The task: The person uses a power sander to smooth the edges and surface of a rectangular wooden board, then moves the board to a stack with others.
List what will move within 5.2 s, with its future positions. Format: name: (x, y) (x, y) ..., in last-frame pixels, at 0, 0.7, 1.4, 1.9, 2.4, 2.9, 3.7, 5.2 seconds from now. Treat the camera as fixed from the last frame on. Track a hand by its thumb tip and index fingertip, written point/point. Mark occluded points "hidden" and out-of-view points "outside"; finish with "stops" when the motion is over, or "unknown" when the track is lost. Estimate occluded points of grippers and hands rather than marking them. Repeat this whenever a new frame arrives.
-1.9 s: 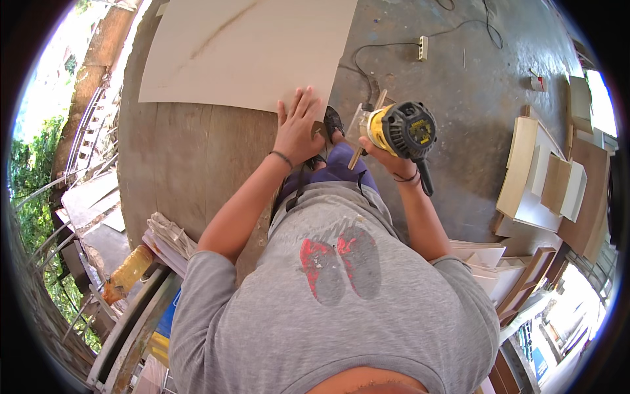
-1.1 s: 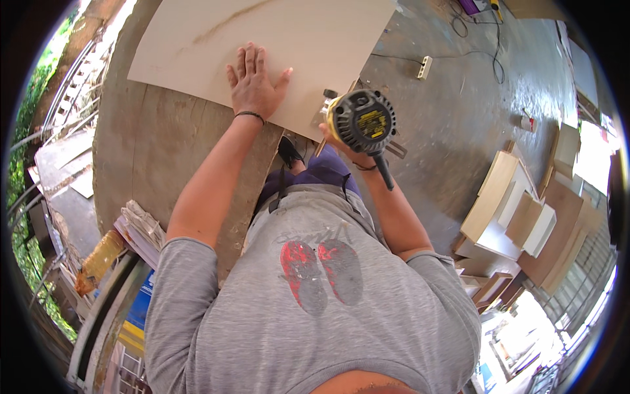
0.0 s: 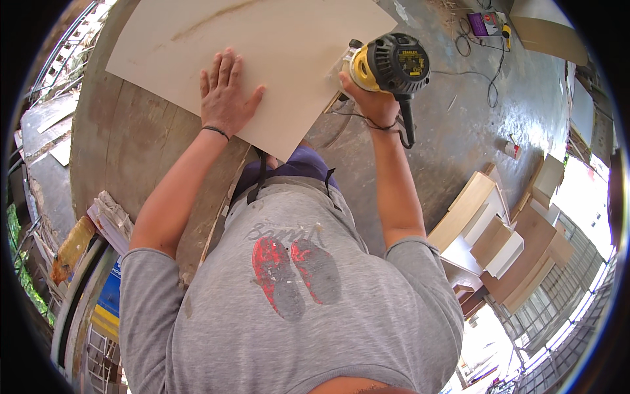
yellow and black trim router: (386, 65) (421, 22) (441, 5) (472, 99) (356, 128) (336, 126) (424, 23) (481, 175)
rectangular wooden board with a brown stain: (250, 49) (250, 46) (254, 34) (256, 32) (249, 33) (248, 40) (248, 44) (248, 35)
right hand: (340, 77)/(361, 59) (378, 32)/(402, 20) (407, 10)/(427, 4) (436, 86)/(454, 81) (353, 120)/(366, 100) (328, 115)/(346, 91) (379, 31)/(400, 16) (464, 158)/(486, 165)

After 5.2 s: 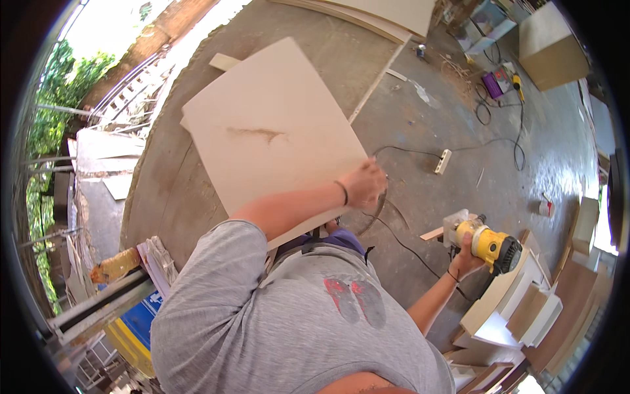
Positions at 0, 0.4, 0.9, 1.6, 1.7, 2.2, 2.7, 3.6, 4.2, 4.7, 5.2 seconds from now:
yellow and black trim router: (486, 244) (485, 238) (462, 268) (421, 240) (400, 225) (364, 199) (355, 195) (349, 208) (358, 187) (373, 154) (390, 121)
rectangular wooden board with a brown stain: (276, 141) (280, 145) (295, 144) (295, 144) (295, 140) (283, 160) (280, 162) (275, 167) (283, 157) (290, 149) (293, 145)
left hand: (373, 198)/(376, 187) (245, 192)/(219, 187) (230, 176)/(206, 168) (276, 230)/(284, 189) (275, 227)/(283, 185) (279, 222)/(278, 179) unknown
right hand: (467, 232)/(492, 233) (461, 226)/(490, 225) (435, 255)/(468, 251) (383, 240)/(407, 225) (364, 231)/(381, 214) (331, 213)/(344, 197) (322, 211)/(337, 193) (318, 222)/(330, 204) (326, 203)/(339, 186) (342, 175)/(355, 156) (361, 143)/(374, 123)

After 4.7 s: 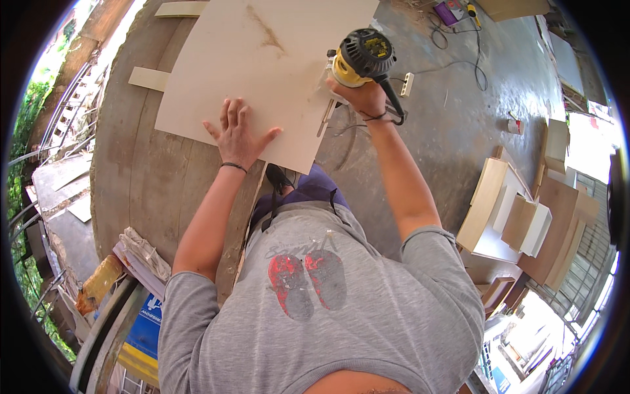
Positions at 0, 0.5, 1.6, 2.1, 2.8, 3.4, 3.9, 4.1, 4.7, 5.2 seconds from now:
yellow and black trim router: (359, 58) (370, 28) outside outside (465, 86) (373, 148) (348, 133) (344, 130) (334, 149) (338, 130)
rectangular wooden board with a brown stain: (268, 64) (271, 59) (277, 43) (281, 41) (289, 46) (259, 74) (253, 77) (251, 78) (251, 77) (254, 71)
thin trimmed edge strip: hidden hidden (348, 53) (372, 50) (395, 131) hidden hidden hidden hidden hidden
left hand: (277, 131)/(247, 107) (271, 138)/(246, 115) (267, 148)/(239, 125) (275, 137)/(248, 115) (399, 151)/(390, 147) (266, 168)/(264, 127) (268, 156)/(266, 119) stops
right hand: (329, 84)/(340, 63) (342, 51)/(352, 32) outside outside (428, 78)/(446, 69) (334, 158)/(346, 134) (312, 152)/(322, 131) (309, 149)/(321, 126) (300, 166)/(309, 146) (305, 153)/(314, 132)

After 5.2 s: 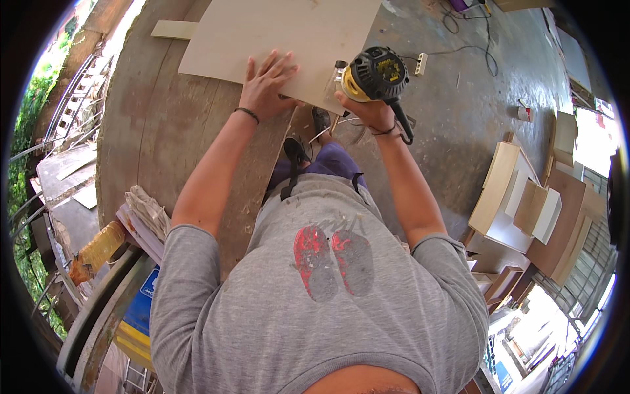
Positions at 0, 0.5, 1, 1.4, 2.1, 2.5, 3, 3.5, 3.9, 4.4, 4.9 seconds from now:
yellow and black trim router: (371, 76) (381, 41) (407, 62) (379, 97) (375, 82) (367, 100) (379, 115) (383, 27) (370, 59) (342, 127) (432, 143)
rectangular wooden board with a brown stain: (285, 22) (288, 19) (287, 19) (283, 24) (282, 29) (282, 27) (285, 20) (287, 17) (287, 18) (294, 13) (298, 10)
left hand: (297, 104)/(297, 67) (296, 106)/(296, 69) (297, 106)/(294, 69) (298, 104)/(295, 66) (298, 103)/(298, 68) (297, 101)/(297, 67) (297, 103)/(295, 66) (290, 106)/(291, 70) (292, 107)/(292, 71) (294, 103)/(290, 67) (329, 96)/(326, 67)
right hand: (338, 97)/(347, 77) (350, 65)/(361, 47) (370, 78)/(385, 61) (342, 114)/(355, 90) (338, 105)/(348, 83) (331, 118)/(339, 101) (338, 125)/(348, 107) (354, 49)/(366, 33) (339, 84)/(346, 65) (326, 145)/(340, 111) (393, 140)/(418, 121)

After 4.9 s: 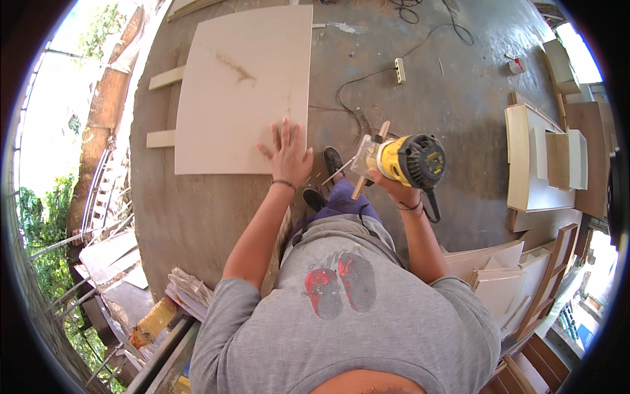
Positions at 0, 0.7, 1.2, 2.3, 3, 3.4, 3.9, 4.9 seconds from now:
yellow and black trim router: (407, 161) (444, 98) (446, 80) (376, 64) (399, 68) (343, 83) (312, 82) (310, 95)
rectangular wooden board with a brown stain: (246, 91) (216, 97) (216, 91) (226, 121) (220, 116) (221, 108) (221, 110) hidden
left hand: (308, 152)/(295, 127) (175, 196)/(170, 189) (316, 91)/(311, 79) (232, 171)/(232, 178) (178, 177)/(186, 189) (219, 159)/(189, 158) (268, 168)/(232, 133) unknown
right hand: (369, 173)/(385, 146) (410, 106)/(429, 86) (412, 87)/(434, 66) (350, 92)/(354, 64) (371, 90)/(379, 66) (325, 113)/(324, 94) (298, 115)/(296, 100) (296, 130)/(295, 112)

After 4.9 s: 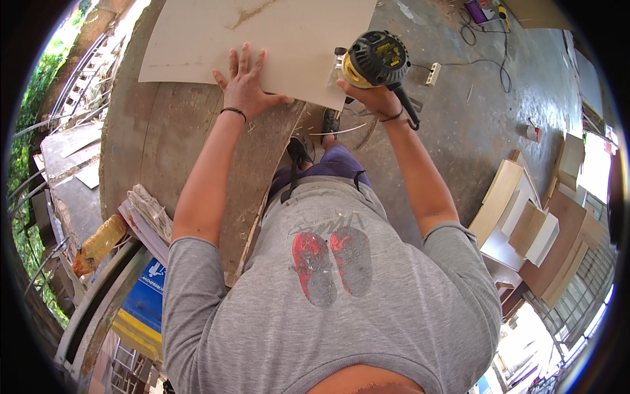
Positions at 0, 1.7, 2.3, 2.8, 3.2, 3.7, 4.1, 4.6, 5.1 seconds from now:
yellow and black trim router: (373, 61) (422, 107) (351, 108) (359, 76) (343, 82) (355, 103) (365, 98) (378, 63) (394, 18)
rectangular wooden board with a brown stain: hidden (261, 18) (262, 24) (265, 24) (258, 30) (270, 35) stops
right hand: (340, 85)/(346, 68) (379, 117)/(394, 97) (334, 119)/(343, 90) (341, 86)/(350, 63) (340, 80)/(352, 56) (346, 99)/(363, 74) (357, 86)/(361, 70) (362, 67)/(373, 47) (364, 34)/(378, 16)

